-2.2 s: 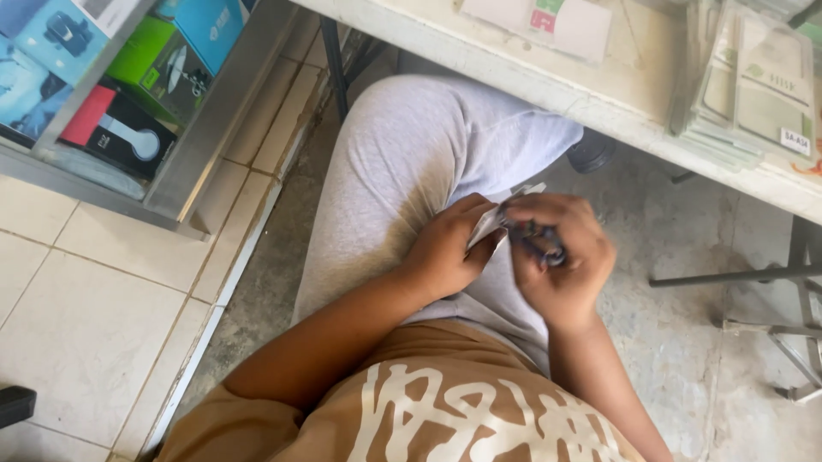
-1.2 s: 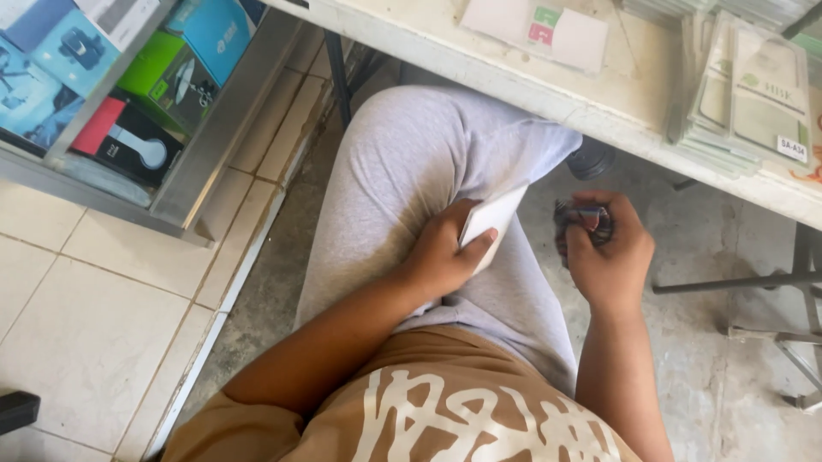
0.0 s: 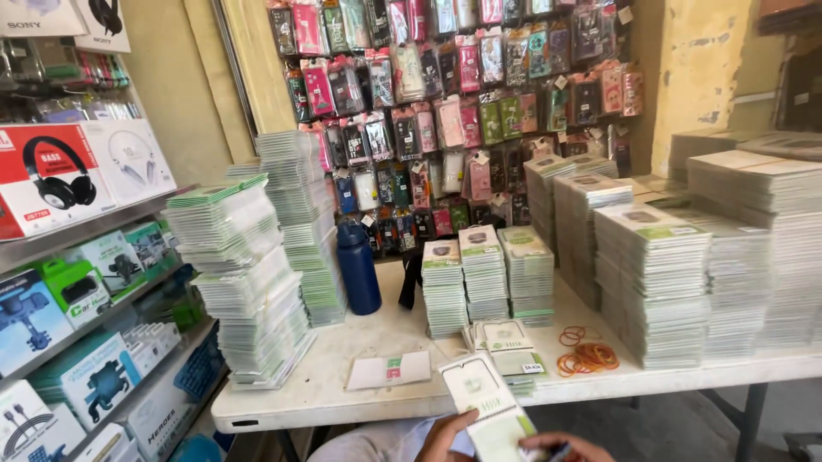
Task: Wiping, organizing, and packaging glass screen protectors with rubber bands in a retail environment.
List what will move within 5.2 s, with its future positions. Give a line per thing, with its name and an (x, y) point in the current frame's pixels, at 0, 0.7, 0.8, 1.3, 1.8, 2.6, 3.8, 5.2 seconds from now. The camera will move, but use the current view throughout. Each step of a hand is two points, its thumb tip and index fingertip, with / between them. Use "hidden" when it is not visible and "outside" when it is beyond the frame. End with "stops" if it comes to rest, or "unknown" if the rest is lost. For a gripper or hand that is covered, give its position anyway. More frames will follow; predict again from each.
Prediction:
striped patterned cloth: (552, 453) (541, 402) (505, 425) (425, 425) (447, 420) outside outside (400, 456)
packaged screen protector: (488, 408) (490, 333) stops
packaged screen protector: (389, 370) (389, 370) (394, 369) (399, 373) (385, 359) (417, 394) (419, 399) (346, 455)
left hand: (475, 442)/(477, 414) (440, 376)/(423, 348) (418, 378)/(400, 351) (390, 396)/(395, 360) (382, 394)/(388, 340) (361, 461)/outside outside (307, 453)/(352, 428)
right hand: (554, 460)/(533, 435) (537, 416)/(526, 386) (508, 436)/(493, 406) (426, 421)/(416, 396) (455, 428)/(433, 394) (493, 455)/(465, 421) outside/(467, 425) (399, 461)/(390, 442)

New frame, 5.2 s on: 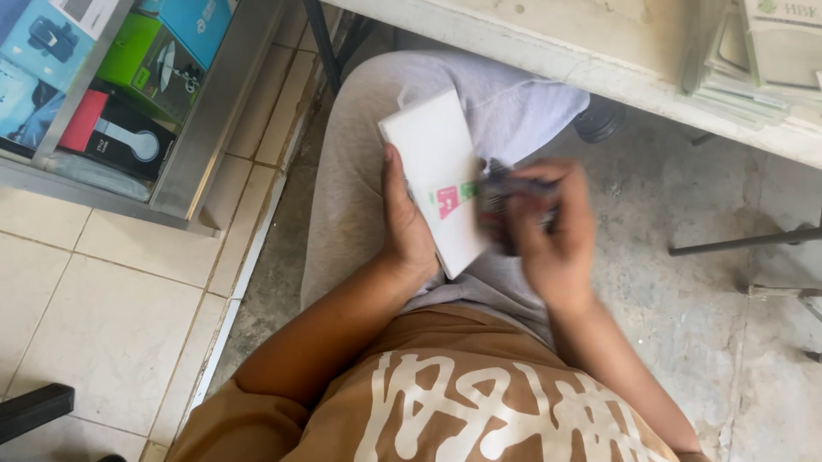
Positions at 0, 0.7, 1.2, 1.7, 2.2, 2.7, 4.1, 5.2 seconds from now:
striped patterned cloth: (511, 205) (494, 224) (514, 194) (504, 207) (481, 237) (465, 257) (582, 176) (520, 245)
packaged screen protector: (439, 180) (452, 180) (482, 207) (478, 216) (464, 182) (440, 177) (474, 220) (503, 205)
left hand: (374, 148)/(441, 130) (416, 140)/(467, 145) (466, 160)/(503, 176) (462, 163)/(507, 171) (463, 158)/(467, 115) (413, 143)/(464, 138) (489, 227)/(490, 170) (500, 224)/(498, 204)
right hand: (507, 209)/(505, 182) (481, 228)/(478, 208) (495, 198)/(507, 176) (487, 208)/(486, 183) (436, 253)/(476, 196) (453, 259)/(451, 235) (569, 164)/(577, 146) (505, 233)/(489, 222)

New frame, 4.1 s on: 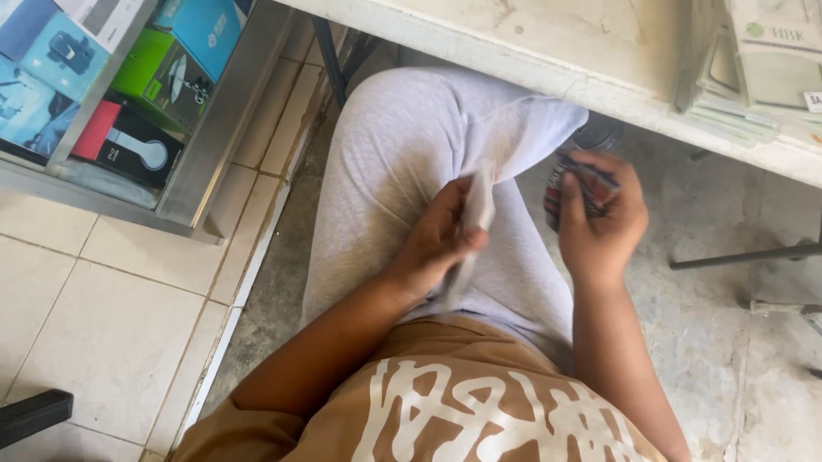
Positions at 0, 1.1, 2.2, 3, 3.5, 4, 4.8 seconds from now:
striped patterned cloth: (578, 190) (517, 255) (492, 255) (510, 263) stops
packaged screen protector: (473, 231) (502, 217) (476, 208) (481, 216) stops
left hand: (487, 237)/(489, 182) (498, 235)/(496, 215) (503, 214)/(473, 161) (511, 250)/(482, 173) (508, 253)/(481, 178) (498, 253)/(476, 180) (485, 242)/(468, 181)
right hand: (565, 178)/(573, 161) (503, 244)/(487, 232) (466, 284)/(472, 225) (484, 289)/(486, 240) (490, 284)/(491, 241) (492, 275)/(491, 246) (491, 273)/(488, 245)

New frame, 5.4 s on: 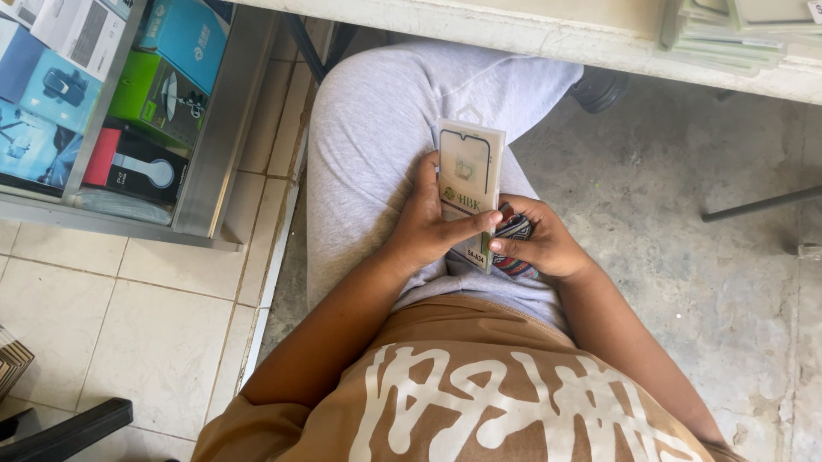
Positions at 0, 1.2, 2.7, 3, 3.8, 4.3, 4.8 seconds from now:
striped patterned cloth: (512, 240) (514, 237) (534, 257) (554, 256) (772, 189) (746, 116) (743, 144)
packaged screen protector: (470, 195) (472, 196) (474, 211) (486, 205) outside outside outside
small stack of packaged screen protectors: (735, 32) (735, 32) (735, 32) (735, 32) (735, 32) outside outside
left hand: (481, 217)/(454, 155) (486, 220)/(460, 160) (472, 230)/(457, 168) (465, 220)/(465, 160) outside (718, 30)/outside outside
right hand: (493, 248)/(489, 222) (493, 247)/(490, 221) (497, 263)/(491, 236) (517, 252)/(515, 235) (778, 159)/outside (750, 89)/outside (761, 112)/(817, 35)

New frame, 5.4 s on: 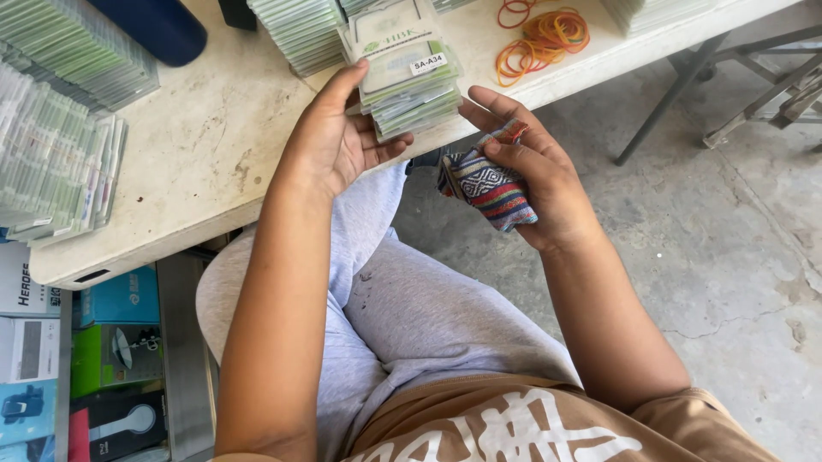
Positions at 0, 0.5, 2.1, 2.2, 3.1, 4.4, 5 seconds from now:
striped patterned cloth: (488, 185) (483, 195) (383, 27) stops
packaged screen protector: (401, 45) (362, 72) (261, 102) (266, 89) (263, 96) (263, 286) (282, 275)
small stack of packaged screen protectors: (405, 64) (382, 85) (259, 100) (265, 87) (264, 91) (262, 280) (283, 266)
orange rubber band: hidden hidden hidden hidden (350, 104) (350, 104) (339, 183)
left hand: (359, 66)/(389, 81) (331, 111)/(367, 110) (250, 86)/(225, 56) (254, 83)/(235, 54) (292, 93)/(249, 72) (286, 311)/(253, 276) (306, 297)/(290, 272)
right hand: (493, 151)/(475, 93) (489, 160)/(468, 107) (258, 60)/(230, 37) unknown

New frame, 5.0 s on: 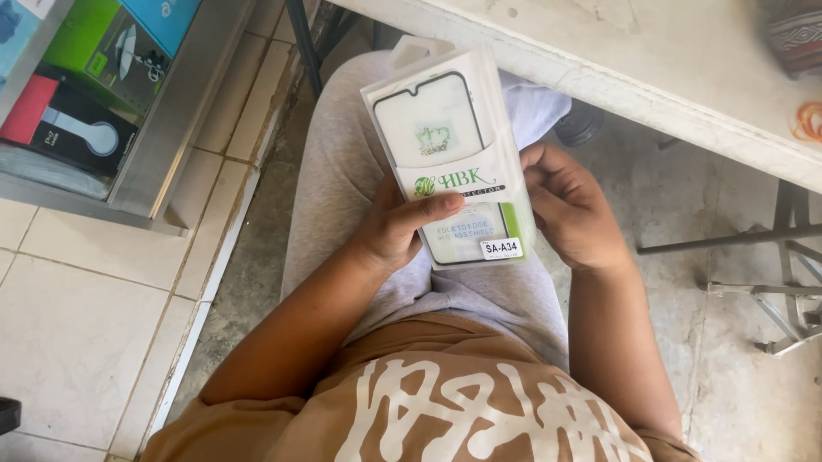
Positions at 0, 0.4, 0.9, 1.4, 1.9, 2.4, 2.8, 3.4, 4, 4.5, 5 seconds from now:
packaged screen protector: (446, 167) (446, 151) (410, 127) (405, 110) (446, 135) (475, 176) (502, 212) (508, 213) (529, 249) (522, 258) (529, 257)
small stack of packaged screen protectors: (452, 159) (454, 146) (419, 122) (410, 107) (450, 131) (478, 169) (505, 202) (510, 203) (534, 231) (529, 241) (535, 239)
orange rubber band: (589, 136) (534, 169) (489, 240) hidden hidden hidden (583, 202) (575, 220) (545, 272) (549, 287) (555, 288)
left hand: (458, 207)/(457, 171) (454, 187)/(461, 170) (426, 166)/(426, 136) (443, 138)/(409, 95) (460, 179)/(455, 143) (482, 215)/(466, 151) (506, 248)/(497, 183) (513, 252)/(500, 191) (529, 281)/(526, 220) (519, 294)/(525, 242) (526, 291)/(530, 241)
right hand: (517, 181)/(513, 170) (550, 161)/(547, 153) (526, 213)/(512, 208) (447, 301)/(447, 231) (465, 310)/(451, 220) (623, 183)/(607, 166) (592, 188)/(588, 182) (602, 198)/(624, 162) (597, 208)/(567, 184) (541, 223)/(572, 190) (526, 202)/(575, 187)

